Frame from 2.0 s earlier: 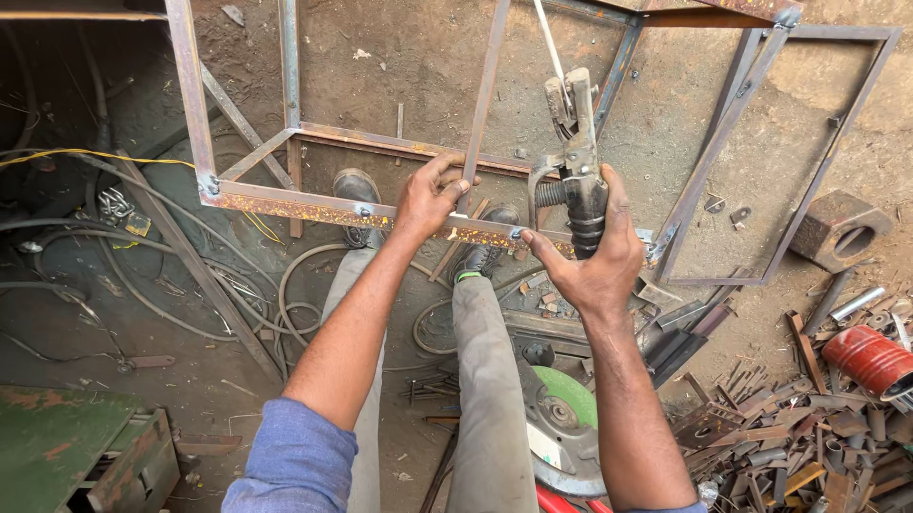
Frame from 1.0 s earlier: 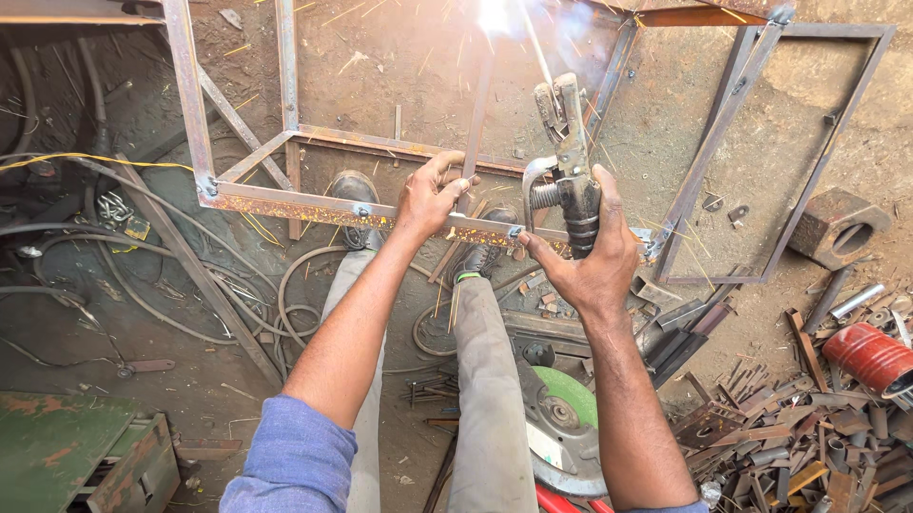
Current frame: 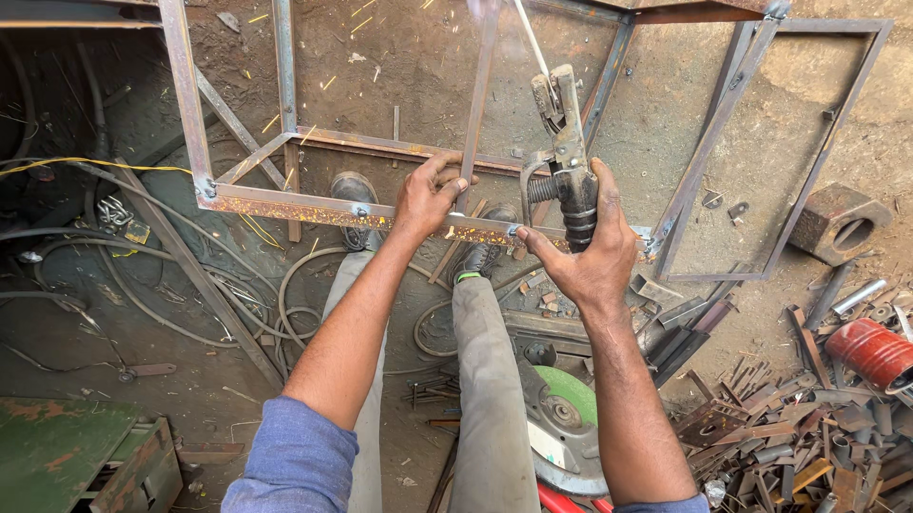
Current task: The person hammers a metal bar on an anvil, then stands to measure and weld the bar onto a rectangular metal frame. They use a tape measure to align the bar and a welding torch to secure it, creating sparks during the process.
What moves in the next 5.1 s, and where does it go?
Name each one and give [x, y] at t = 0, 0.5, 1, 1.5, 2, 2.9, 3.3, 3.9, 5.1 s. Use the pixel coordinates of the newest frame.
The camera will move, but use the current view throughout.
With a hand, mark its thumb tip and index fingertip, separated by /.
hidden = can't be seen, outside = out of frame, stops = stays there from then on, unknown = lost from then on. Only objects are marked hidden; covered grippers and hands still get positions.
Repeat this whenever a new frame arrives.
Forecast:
welding electrode holder: [571, 167] [611, 189] [624, 236] [613, 328] [582, 354] [568, 374] [567, 331] [540, 283] [510, 246]
white tape measure: hidden hidden hidden hidden hidden [467, 223] [467, 223] [452, 230] [432, 302]
thin flat metal bar: [478, 100] [477, 96] [470, 96] [463, 113] [463, 115] [470, 125] [442, 89] stops
left hand: [463, 183]/[464, 159] [460, 184]/[461, 159] [451, 184]/[454, 162] [443, 168]/[451, 170] [443, 166]/[452, 173] [452, 177]/[459, 176] [459, 258]/[453, 253] [446, 246]/[460, 241] [399, 323]/[389, 292]
right hand: [516, 232]/[596, 161] [544, 247]/[622, 191] [558, 283]/[629, 238] [589, 354]/[598, 343] [564, 381]/[574, 366] [543, 385]/[559, 375] [550, 337]/[576, 336] [532, 286]/[542, 294] [419, 318]/[425, 290]

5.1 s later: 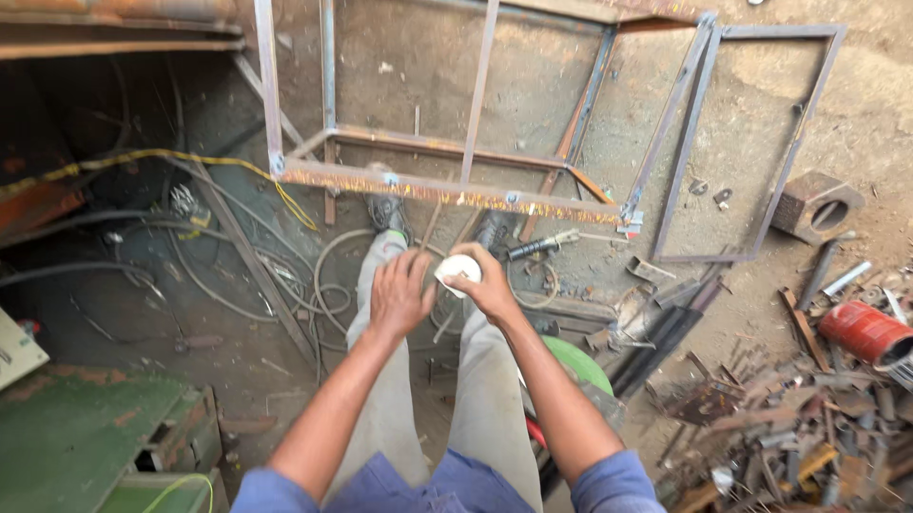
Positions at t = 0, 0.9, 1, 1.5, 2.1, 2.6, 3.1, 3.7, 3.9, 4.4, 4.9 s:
white tape measure: [458, 271] [551, 180] [549, 178] [543, 171] [540, 177] [535, 169] [621, 17] [591, 22] [583, 24] [513, 280] hidden
thin flat metal bar: [479, 88] [479, 88] [479, 88] [479, 88] [479, 88] [479, 88] [479, 88] [479, 88] [479, 88] [479, 88] [490, 164]
left hand: [430, 284]/[422, 255] [289, 143]/[268, 122] [284, 145]/[262, 124] [286, 162]/[252, 127] [440, 126]/[436, 113] [402, 219]/[399, 209] [422, 266]/[418, 256] [403, 268]/[398, 259] [405, 254]/[401, 244] [452, 182]/[444, 163] [460, 191]/[453, 186]
right hand: [447, 282]/[452, 258] [547, 190]/[534, 172] [547, 190]/[533, 170] [547, 187]/[530, 164] [540, 188]/[525, 169] [532, 185]/[519, 165] [616, 34]/[598, 20] [620, 9]/outside [601, 30]/[578, 12] [508, 283]/[519, 259] [512, 224]/[523, 231]

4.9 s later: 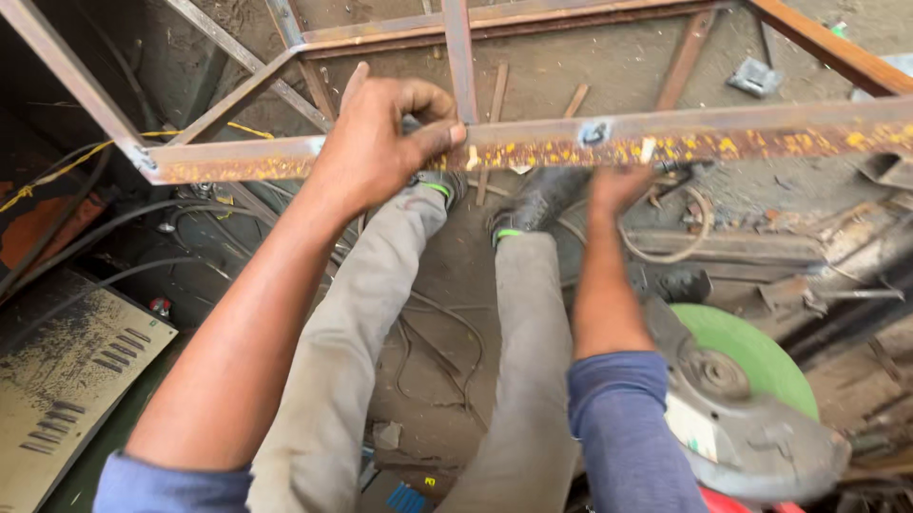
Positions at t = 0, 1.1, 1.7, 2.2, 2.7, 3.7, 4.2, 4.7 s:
welding electrode holder: [665, 171] [773, 370] [552, 375] [542, 368] [537, 367] [538, 369] [534, 363] [533, 359]
thin flat metal bar: [459, 54] outside outside outside outside outside outside outside
left hand: [459, 137]/[445, 129] outside outside outside outside outside outside outside
right hand: [610, 151]/[631, 157] [749, 394]/[769, 363] [507, 422]/[585, 381] [500, 413]/[579, 371] [495, 411]/[568, 367] stops

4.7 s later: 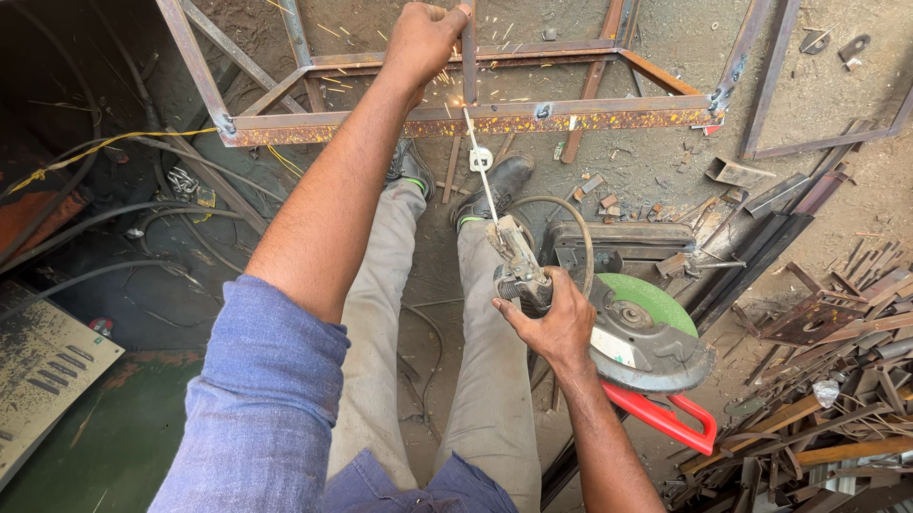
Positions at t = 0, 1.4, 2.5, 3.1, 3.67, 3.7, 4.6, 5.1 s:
welding electrode holder: [522, 268] [556, 275] [520, 268] [524, 265] stops
thin flat metal bar: [468, 43] [467, 31] [466, 34] [465, 38] [468, 33] [468, 30] [461, 30] [463, 24]
left hand: [466, 9]/[460, 39] [467, 29]/[459, 35] [466, 30]/[456, 33] [465, 31]/[456, 35] [468, 31]/[451, 23] [469, 31]/[453, 23] [462, 29]/[450, 32] [463, 29]/[447, 22]
right hand: [497, 302]/[540, 275] [539, 289]/[537, 274] [498, 305]/[541, 276] [498, 301]/[538, 272] stops

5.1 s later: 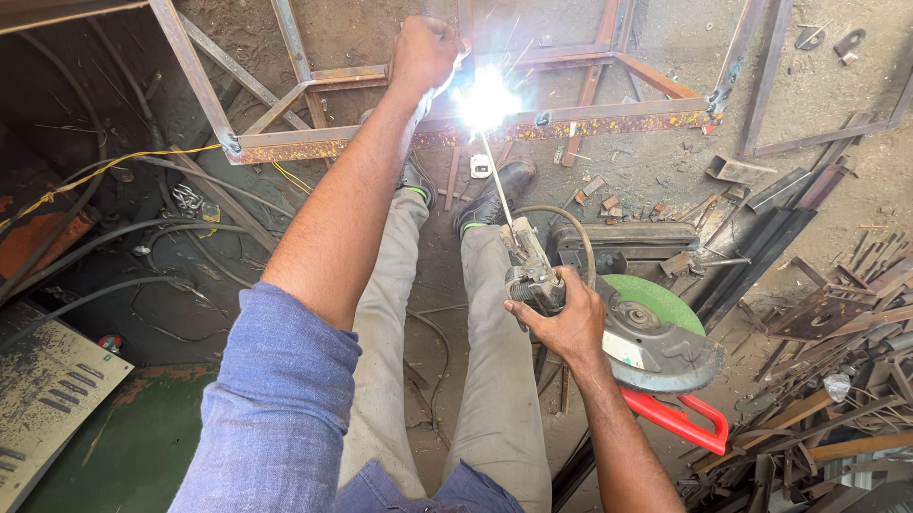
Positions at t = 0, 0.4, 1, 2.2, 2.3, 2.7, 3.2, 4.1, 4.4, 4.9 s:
welding electrode holder: [534, 268] [534, 265] [536, 266] [539, 263] [536, 264] [535, 264] [535, 261] [568, 281] [561, 321] [571, 418]
thin flat metal bar: [466, 40] [470, 40] [477, 44] [478, 47] [477, 50] [479, 49] [481, 47] outside stops
left hand: [467, 45]/[451, 38] [468, 45]/[455, 38] [477, 45]/[466, 48] [477, 45]/[467, 51] [478, 45]/[468, 49] [480, 46]/[464, 42] [481, 48]/[463, 35] [349, 156]/[355, 153] [255, 266]/[265, 250] [174, 287]/[191, 260]
right hand: [508, 305]/[546, 276] [509, 302]/[549, 274] [511, 302]/[550, 274] [511, 299]/[550, 274] [510, 301]/[551, 273] [510, 301]/[549, 273] [509, 298]/[549, 271] [532, 316]/[568, 292] [550, 359]/[581, 316] [542, 435]/[565, 417]

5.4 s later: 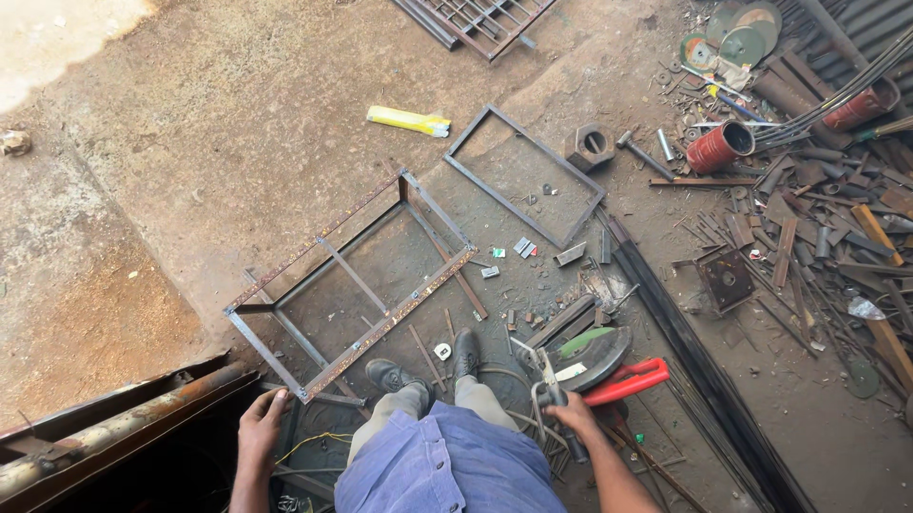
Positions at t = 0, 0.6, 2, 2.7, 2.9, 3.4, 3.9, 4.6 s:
welding electrode holder: [556, 399] [565, 383] [471, 237] [435, 214] [433, 224] [412, 222] stops
left hand: [284, 393]/[288, 390] [282, 396]/[287, 393] [294, 389]/[294, 394] [365, 422]/[362, 422] [390, 401]/[384, 401] [422, 319]/[414, 318] [422, 323]/[403, 320] [424, 324]/[405, 323]
right hand: [539, 407]/[538, 397] [546, 380]/[560, 376] [466, 254]/[467, 231] [445, 253]/[445, 214] [445, 262]/[443, 213] [431, 259]/[424, 207] stops

